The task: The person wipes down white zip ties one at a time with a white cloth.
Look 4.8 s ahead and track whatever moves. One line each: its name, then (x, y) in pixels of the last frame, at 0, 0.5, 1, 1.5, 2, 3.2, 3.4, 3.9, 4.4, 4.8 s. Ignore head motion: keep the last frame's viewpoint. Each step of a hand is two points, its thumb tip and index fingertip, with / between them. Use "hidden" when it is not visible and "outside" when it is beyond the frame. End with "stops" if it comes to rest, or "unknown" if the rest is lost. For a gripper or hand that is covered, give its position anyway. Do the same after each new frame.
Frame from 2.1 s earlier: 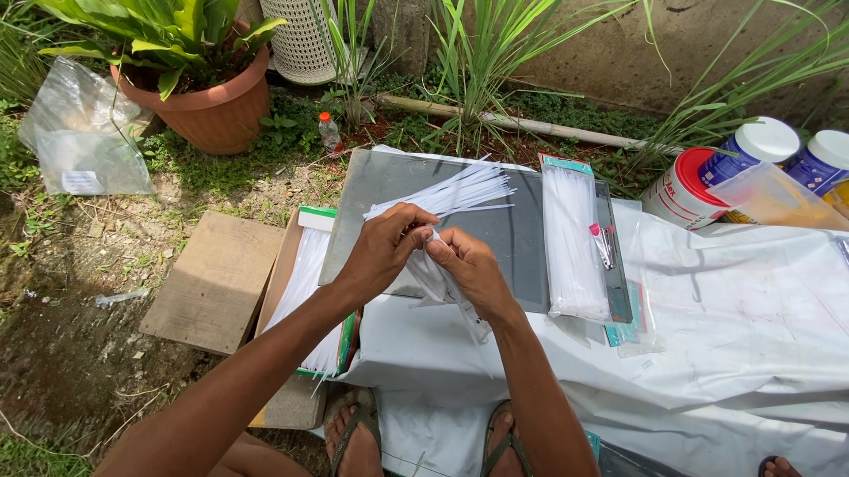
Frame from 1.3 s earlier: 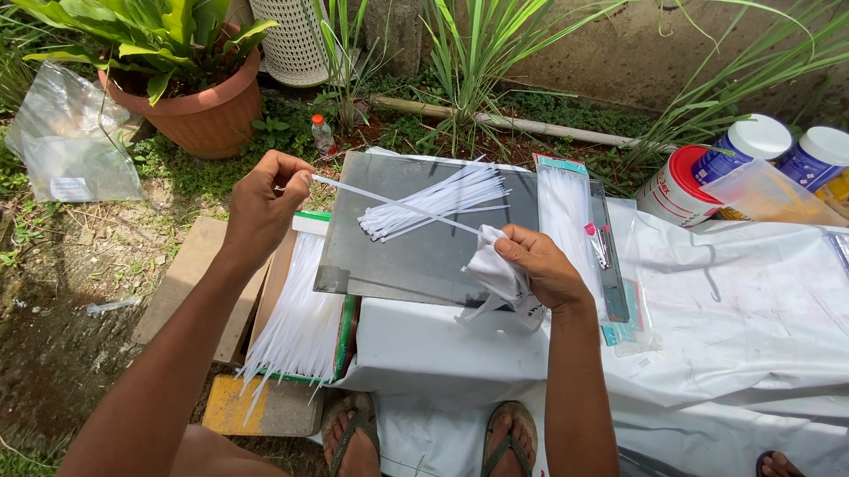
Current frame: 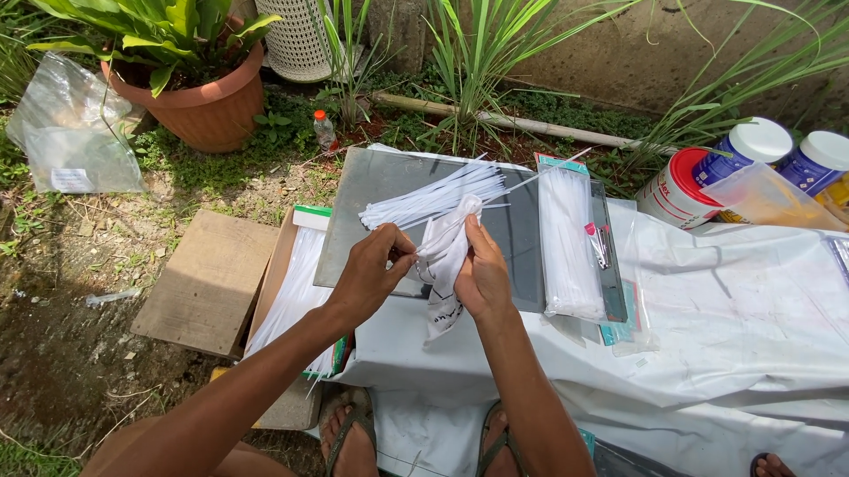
white cloth: (444, 262) (419, 277) (426, 273) (503, 235) (537, 221) (554, 229) (476, 241) (484, 240) (586, 229) (505, 284)
white zip tie: (504, 193) (532, 208) (504, 189) (479, 213) (431, 108) (436, 143) (441, 153) (513, 208) (482, 212) (440, 217)
left hand: (412, 259)/(412, 252) (412, 246)/(413, 243) (413, 256)/(415, 251) (378, 238)/(376, 233) (336, 198)/(335, 195) (331, 199)/(339, 203) (369, 207)/(376, 214) (402, 242)/(405, 248) (370, 220)/(368, 225) (370, 215)/(367, 217)
right hand: (471, 216)/(459, 214) (416, 261)/(413, 237) (430, 242)/(426, 240) (527, 202)/(522, 195) (564, 199)/(559, 186) (584, 204)/(578, 196) (496, 218)/(492, 211) (506, 211)/(497, 204) (629, 208)/(619, 204) (498, 253)/(498, 256)

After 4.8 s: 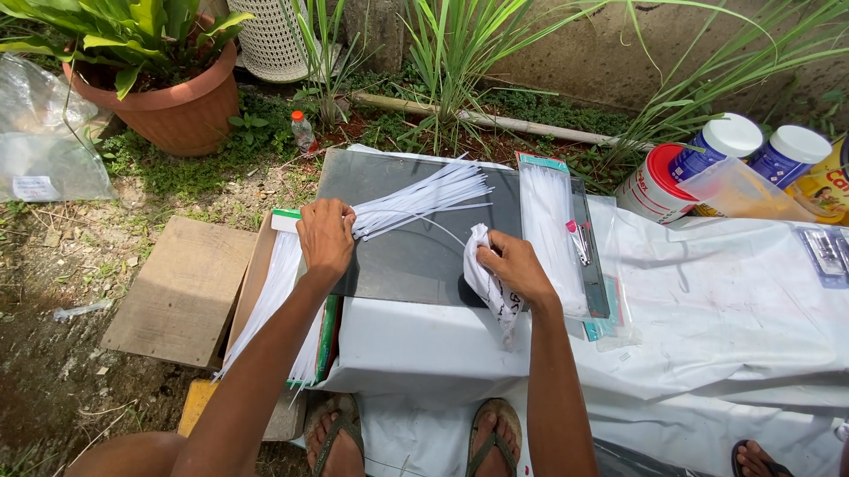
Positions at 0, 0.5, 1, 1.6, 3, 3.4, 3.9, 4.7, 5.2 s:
white cloth: (488, 282) (466, 293) (442, 273) (442, 270) (442, 270) (442, 270) (442, 270) (441, 272) (433, 252)
white zip tie: (422, 217) (401, 176) (416, 191) hidden hidden hidden hidden hidden hidden
white zip tie: hidden hidden hidden hidden hidden hidden hidden (292, 264) (391, 301)
left hand: (350, 217)/(347, 219) (330, 204)/(327, 208) (357, 223)/(352, 225) (372, 227)/(367, 208) (283, 207)/(285, 207) (281, 298)/(277, 287) (278, 281)/(276, 278) (278, 285)/(275, 292) (395, 298)/(396, 302)
right hand: (480, 252)/(481, 255) (472, 259)/(479, 260) (406, 269)/(405, 246) (404, 269)/(404, 245) (404, 267)/(407, 245) (402, 267)/(404, 246) (405, 263)/(402, 246) (439, 238)/(439, 240) (449, 230)/(444, 225)

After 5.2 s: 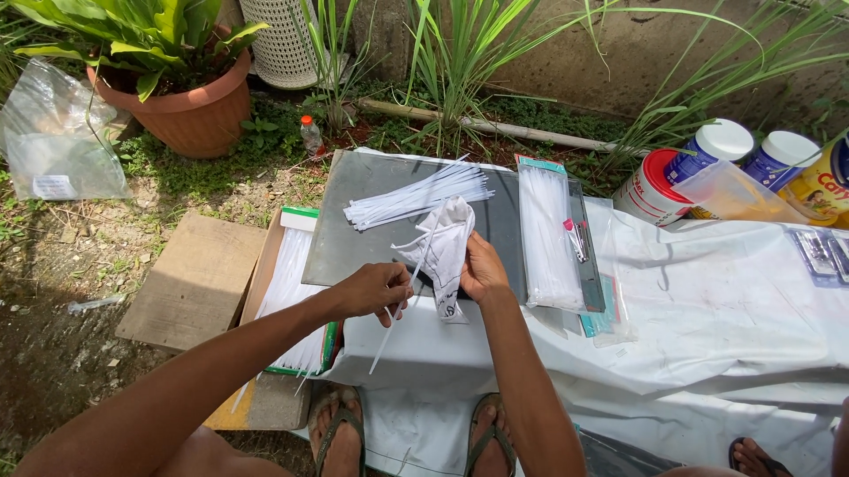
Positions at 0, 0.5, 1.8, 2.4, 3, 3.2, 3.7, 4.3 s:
white cloth: (443, 250) (426, 259) (430, 255) (425, 255) (421, 260) (436, 257) (520, 250) (437, 238)
white zip tie: (405, 294) (424, 301) (412, 224) (408, 232) (410, 234) (423, 233) (430, 207) (529, 182)
left hand: (409, 292)/(409, 295) (429, 305)/(430, 307) (401, 217)/(409, 214) (397, 225)/(415, 226) (406, 229)/(406, 223) (393, 218)/(392, 217) (327, 193)/(322, 191) (420, 204)/(427, 211)
right hand: (459, 229)/(454, 225) (435, 226)/(430, 224) (423, 230)/(419, 232) (418, 233)/(415, 232) (413, 236)/(413, 236) (421, 234)/(422, 239) (508, 220)/(512, 224) (442, 197)/(433, 200)

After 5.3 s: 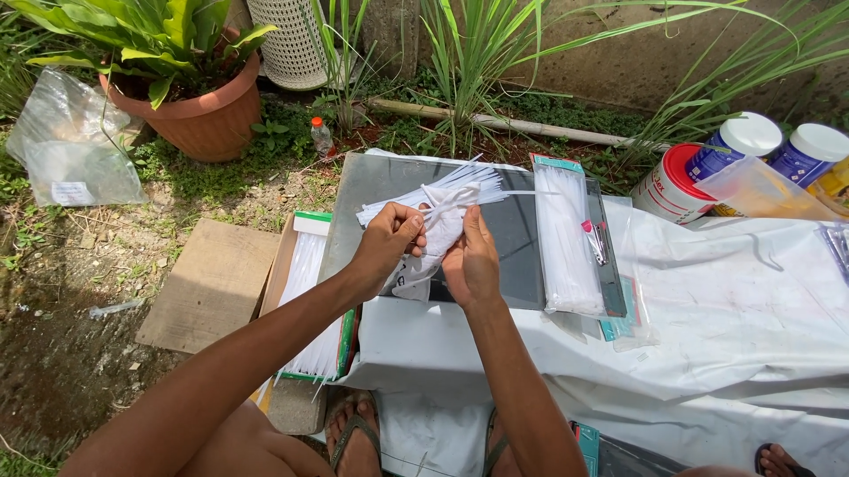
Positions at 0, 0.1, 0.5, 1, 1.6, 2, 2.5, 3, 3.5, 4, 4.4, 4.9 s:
white cloth: (432, 238) (427, 235) (422, 246) (427, 265) (494, 225) (539, 217) (432, 237) (421, 245) (480, 226) (562, 223) (499, 250) (498, 251)
white zip tie: (501, 193) (507, 169) (482, 126) (511, 144) (487, 208) (462, 209) (467, 162) (483, 148) (483, 214) (436, 209) (437, 197) hidden
left hand: (418, 215)/(423, 220) (421, 220)/(424, 225) (414, 219)/(415, 223) (422, 233)/(422, 235) (389, 232)/(387, 232) (353, 229)/(349, 228) (396, 209)/(394, 213) (417, 237)/(414, 239) (402, 259)/(397, 258) (355, 228)/(351, 229) (373, 224)/(371, 219) (348, 215)/(340, 211)
right hand: (473, 208)/(449, 193) (464, 202)/(430, 200) (428, 251)/(416, 219) (433, 224)/(428, 219) (528, 193)/(520, 186) (586, 192)/(579, 183) (453, 216)/(441, 211) (420, 232)/(416, 231) (506, 199)/(495, 195) (572, 201)/(572, 197) (456, 261)/(468, 234) (453, 264)/(467, 234)

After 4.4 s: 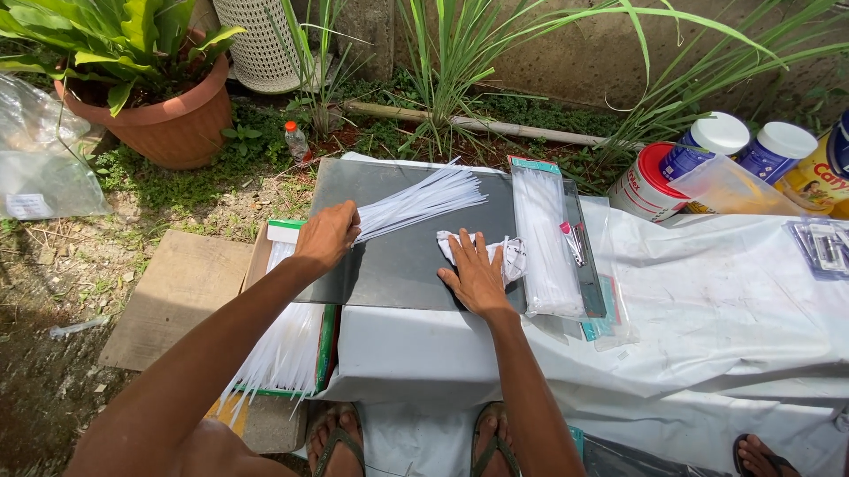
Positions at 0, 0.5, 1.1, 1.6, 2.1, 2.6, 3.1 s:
white cloth: (483, 254) (482, 256) (482, 256) (482, 256) (486, 256) (467, 239) (431, 252)
white zip tie: hidden hidden hidden hidden (207, 290) (385, 232) (410, 292)
left hand: (354, 232)/(352, 227) (328, 223)/(320, 220) (281, 325)/(275, 313) (268, 304)/(266, 302) (208, 294)/(205, 292) (369, 286)/(368, 285) (411, 302)/(415, 291)
right hand: (440, 267)/(451, 240) (437, 271)/(450, 239) (435, 269)/(450, 237) (436, 268)/(448, 237) (455, 249)/(451, 242) (492, 221)/(490, 216) (451, 219)/(444, 212)

